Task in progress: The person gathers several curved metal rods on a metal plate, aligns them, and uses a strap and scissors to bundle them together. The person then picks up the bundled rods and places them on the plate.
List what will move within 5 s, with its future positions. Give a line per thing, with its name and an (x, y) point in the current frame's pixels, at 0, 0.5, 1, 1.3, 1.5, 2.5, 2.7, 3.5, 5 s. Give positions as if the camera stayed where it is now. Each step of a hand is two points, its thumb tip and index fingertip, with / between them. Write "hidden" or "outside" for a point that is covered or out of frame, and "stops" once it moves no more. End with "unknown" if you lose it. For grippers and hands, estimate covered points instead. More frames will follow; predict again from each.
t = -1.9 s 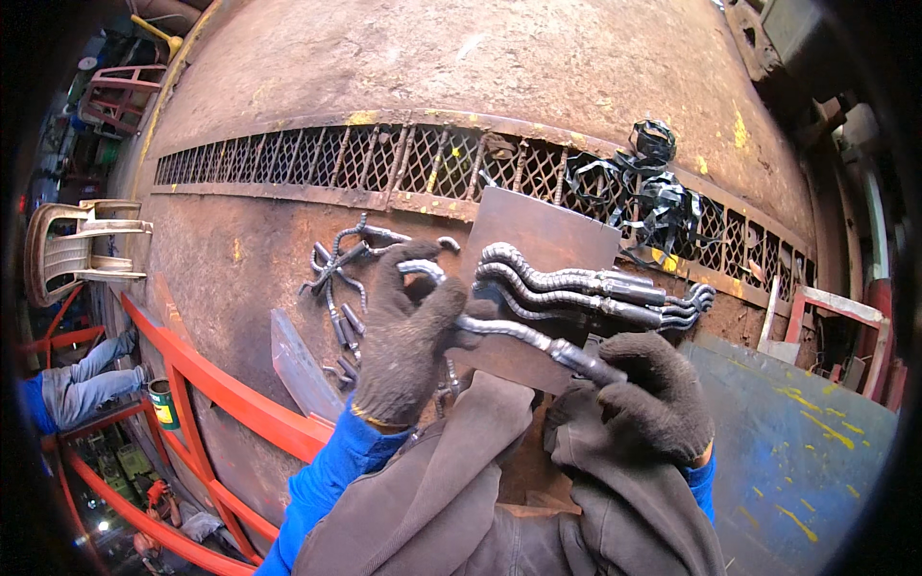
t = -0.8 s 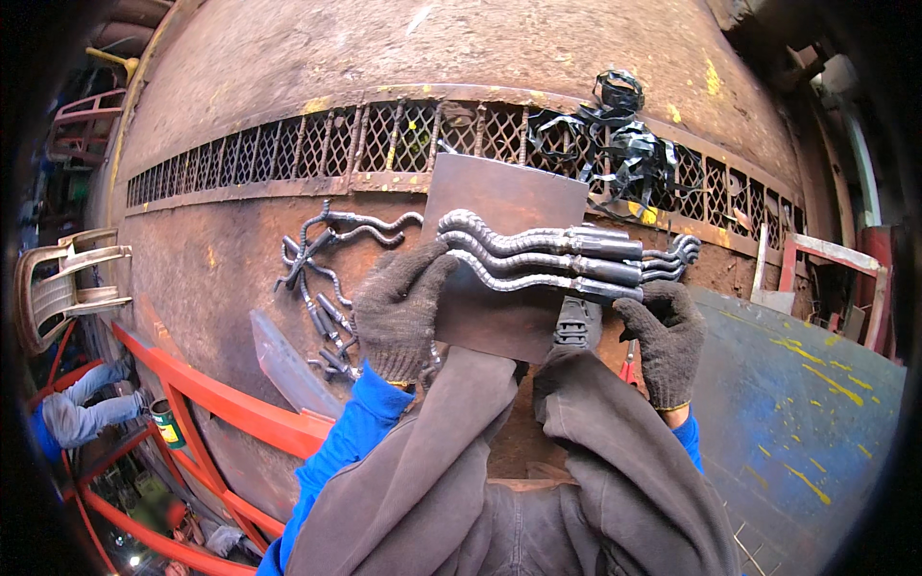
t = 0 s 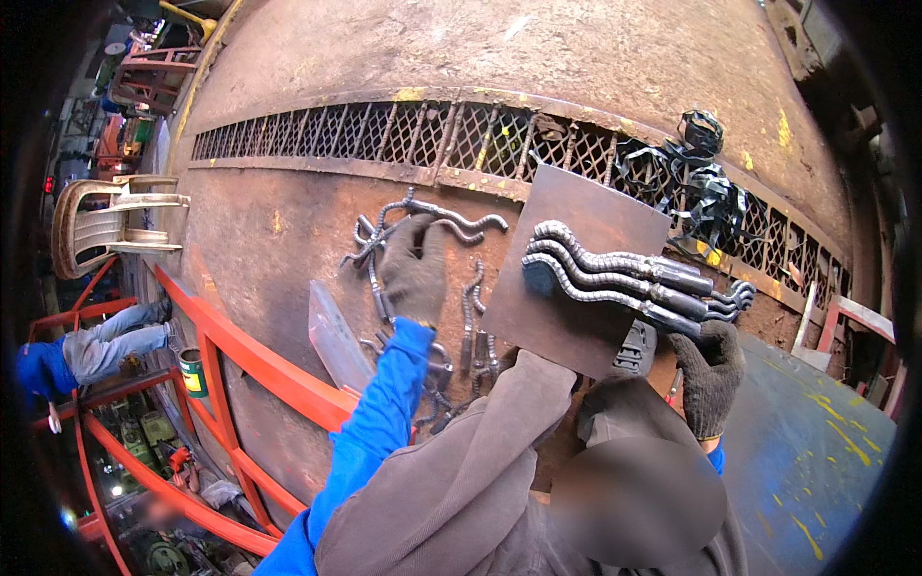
curved metal rod with thick end: (611, 297) (613, 297) (611, 296) (612, 297) (629, 301) stops
curved metal rod with thick end: (369, 248) (375, 241) (377, 239) (372, 234) (423, 218) hidden hidden hidden hidden
long shiny black strap: hidden hidden hidden hidden hidden hidden hidden (755, 232) (767, 150)
left hand: (441, 234)/(430, 220) (374, 249)/(364, 239) (379, 257)/(370, 247) (383, 240)/(385, 235) (413, 211)/(429, 200) (366, 279)/(360, 273) (364, 269)/(351, 257) (616, 233)/(623, 188) (581, 47)/(581, 46)
right hand: (674, 341)/(695, 340) (671, 340)/(694, 339) (668, 339)/(691, 339) (671, 340)/(696, 340) (702, 345)/(724, 344) (698, 318)/(701, 312) (706, 313)/(713, 304) (755, 252)/(759, 245) (890, 324)/(893, 318)

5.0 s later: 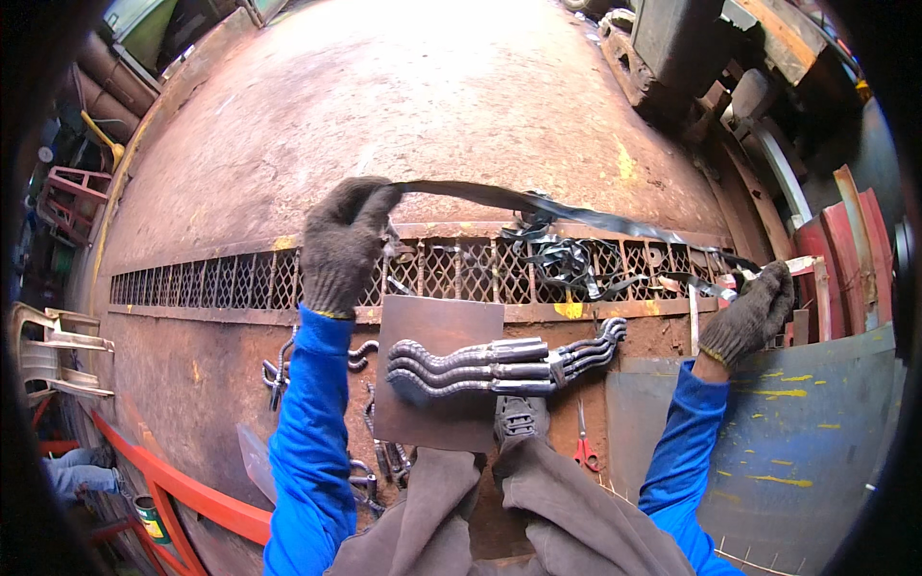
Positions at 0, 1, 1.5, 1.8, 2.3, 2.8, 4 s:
long shiny black strap: (562, 213) (478, 237) (392, 260) (458, 293) (525, 301) (504, 338) (504, 363)
left hand: (384, 195)/(387, 190) (236, 292)/(247, 289) (285, 262)/(362, 301) (411, 306)/(426, 319) (443, 362)/(461, 387) (482, 377)/(497, 392) (502, 416)/(513, 403)
right hand: (771, 271)/(774, 262) (715, 215)/(723, 203) (623, 228)/(638, 205) (478, 314)/(460, 243) (609, 225)/(598, 216) (557, 297)/(555, 290) (538, 444)/(540, 400)

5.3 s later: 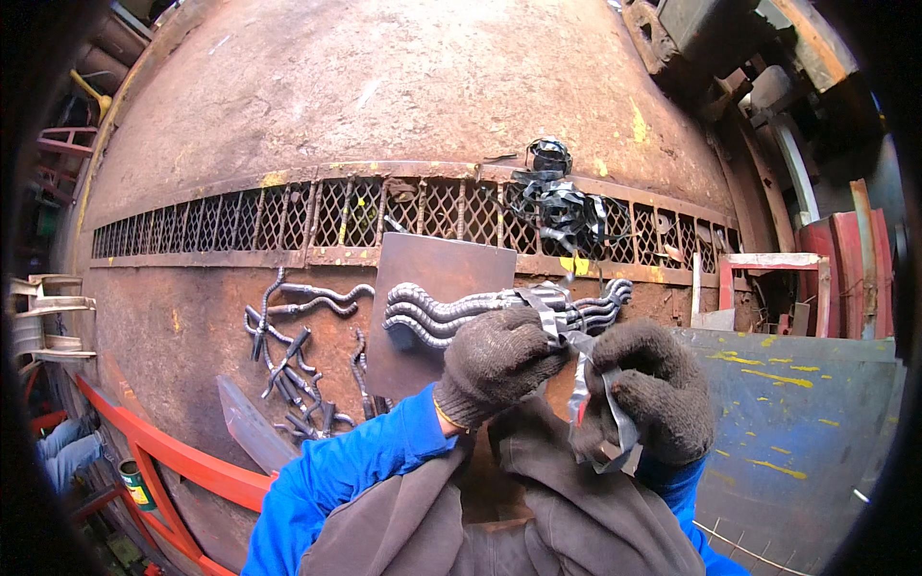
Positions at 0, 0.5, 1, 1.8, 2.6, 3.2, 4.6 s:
long shiny black strap: (565, 334) (572, 335) (558, 322) (536, 321) (552, 345) stops
left hand: (559, 363)/(557, 342) (549, 351)/(554, 340) (529, 367)/(539, 344) (517, 361)/(515, 330) (531, 366)/(535, 347) (544, 367)/(541, 357) (531, 368)/(530, 357)
right hand: (612, 389)/(596, 353) (611, 395)/(595, 373) (598, 336)/(613, 294) (562, 317)/(563, 319) (559, 302)/(558, 310) (547, 287)/(565, 299) (553, 307)/(558, 312)

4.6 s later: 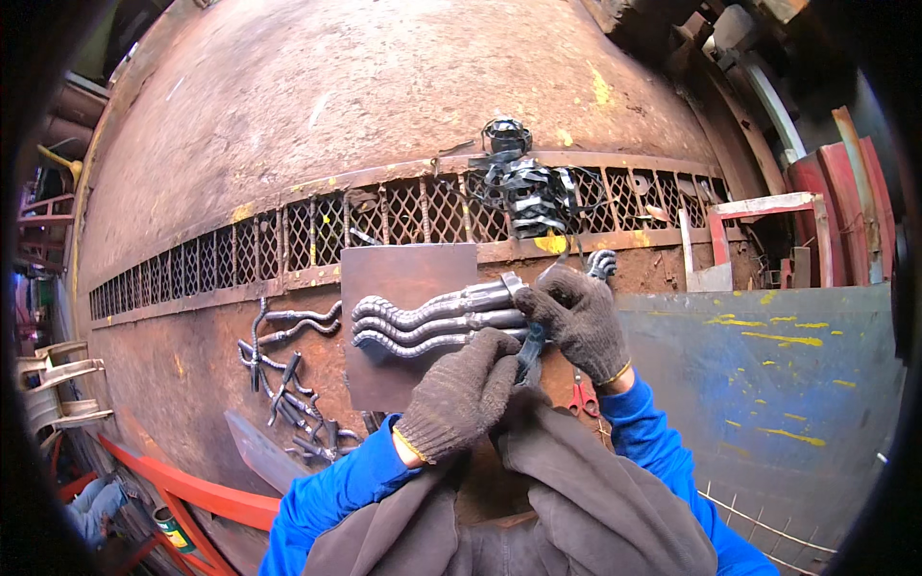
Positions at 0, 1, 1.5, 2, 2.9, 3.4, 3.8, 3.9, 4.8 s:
long shiny black strap: (530, 334) (519, 314) (531, 306) (529, 289) (630, 321) (585, 336) (588, 313) (586, 308) (566, 294)
left hand: (508, 364)/(507, 351) (514, 371)/(505, 336) (524, 361)/(524, 330) (523, 369)/(523, 329) (597, 336)/(612, 260) (579, 359)/(590, 321) (566, 373)/(568, 358) (557, 372)/(557, 367) (508, 446)/(502, 442)
right hand: (522, 297)/(531, 300) (542, 325)/(541, 304) (553, 340)/(558, 314) (555, 317)/(557, 295) (640, 305)/(648, 271) (605, 333)/(614, 305) (626, 260)/(632, 249) (627, 246)/(631, 237) (610, 153)/(624, 165)

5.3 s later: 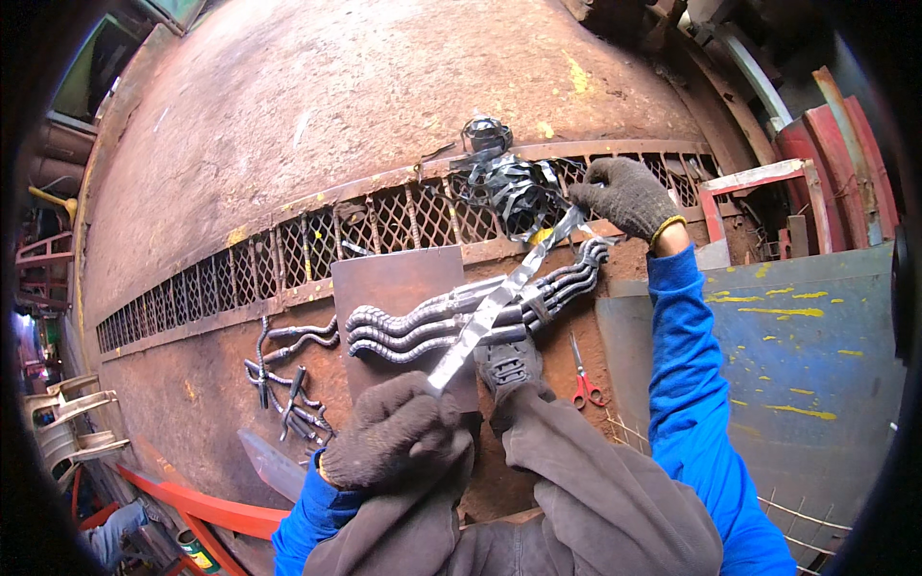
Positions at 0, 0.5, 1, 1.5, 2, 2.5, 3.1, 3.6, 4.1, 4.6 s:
long shiny black strap: (504, 295) (449, 307) (434, 320) (452, 288) (473, 305) (477, 307) (475, 323) (482, 328) (516, 301) (560, 300)
left hand: (433, 405)/(446, 415) (356, 400)/(372, 420) (369, 380)/(387, 404) (381, 355)/(399, 375) (463, 377)/(478, 390) (482, 374)/(494, 361) (496, 389)/(494, 346) (501, 371)/(504, 344) (513, 388)/(521, 361) (468, 475)/(493, 428)
right hand: (572, 195)/(590, 196) (545, 233)/(551, 226) (480, 295)/(450, 249) (519, 214)/(513, 213) (496, 243)/(501, 234) (509, 307)/(512, 297) (508, 376)/(511, 357) (547, 414)/(535, 388) (594, 249)/(594, 258) (643, 180)/(638, 194)

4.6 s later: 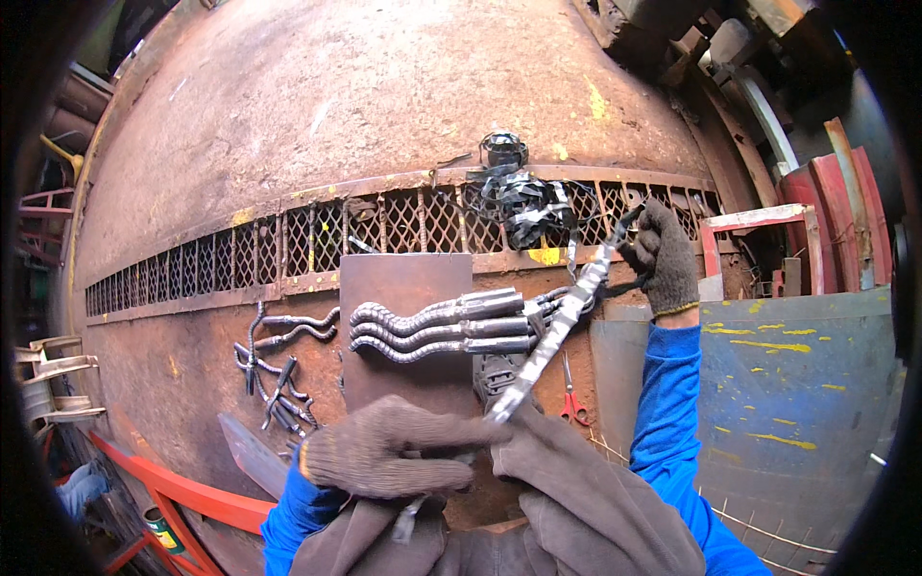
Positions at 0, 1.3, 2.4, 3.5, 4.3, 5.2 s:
long shiny black strap: (565, 317) (465, 277) (495, 302) (531, 335) (532, 334) (516, 296)
left hand: (465, 477)/(491, 434) (467, 301)/(505, 302) (528, 386)/(531, 357) (529, 414)/(531, 385) (524, 393)/(532, 359) (510, 364)/(519, 333)
right hand: (651, 211)/(644, 223) (509, 372)/(520, 310) (588, 285)/(564, 277) (523, 350)/(501, 333) (533, 329)/(495, 315) (513, 349)/(531, 313)

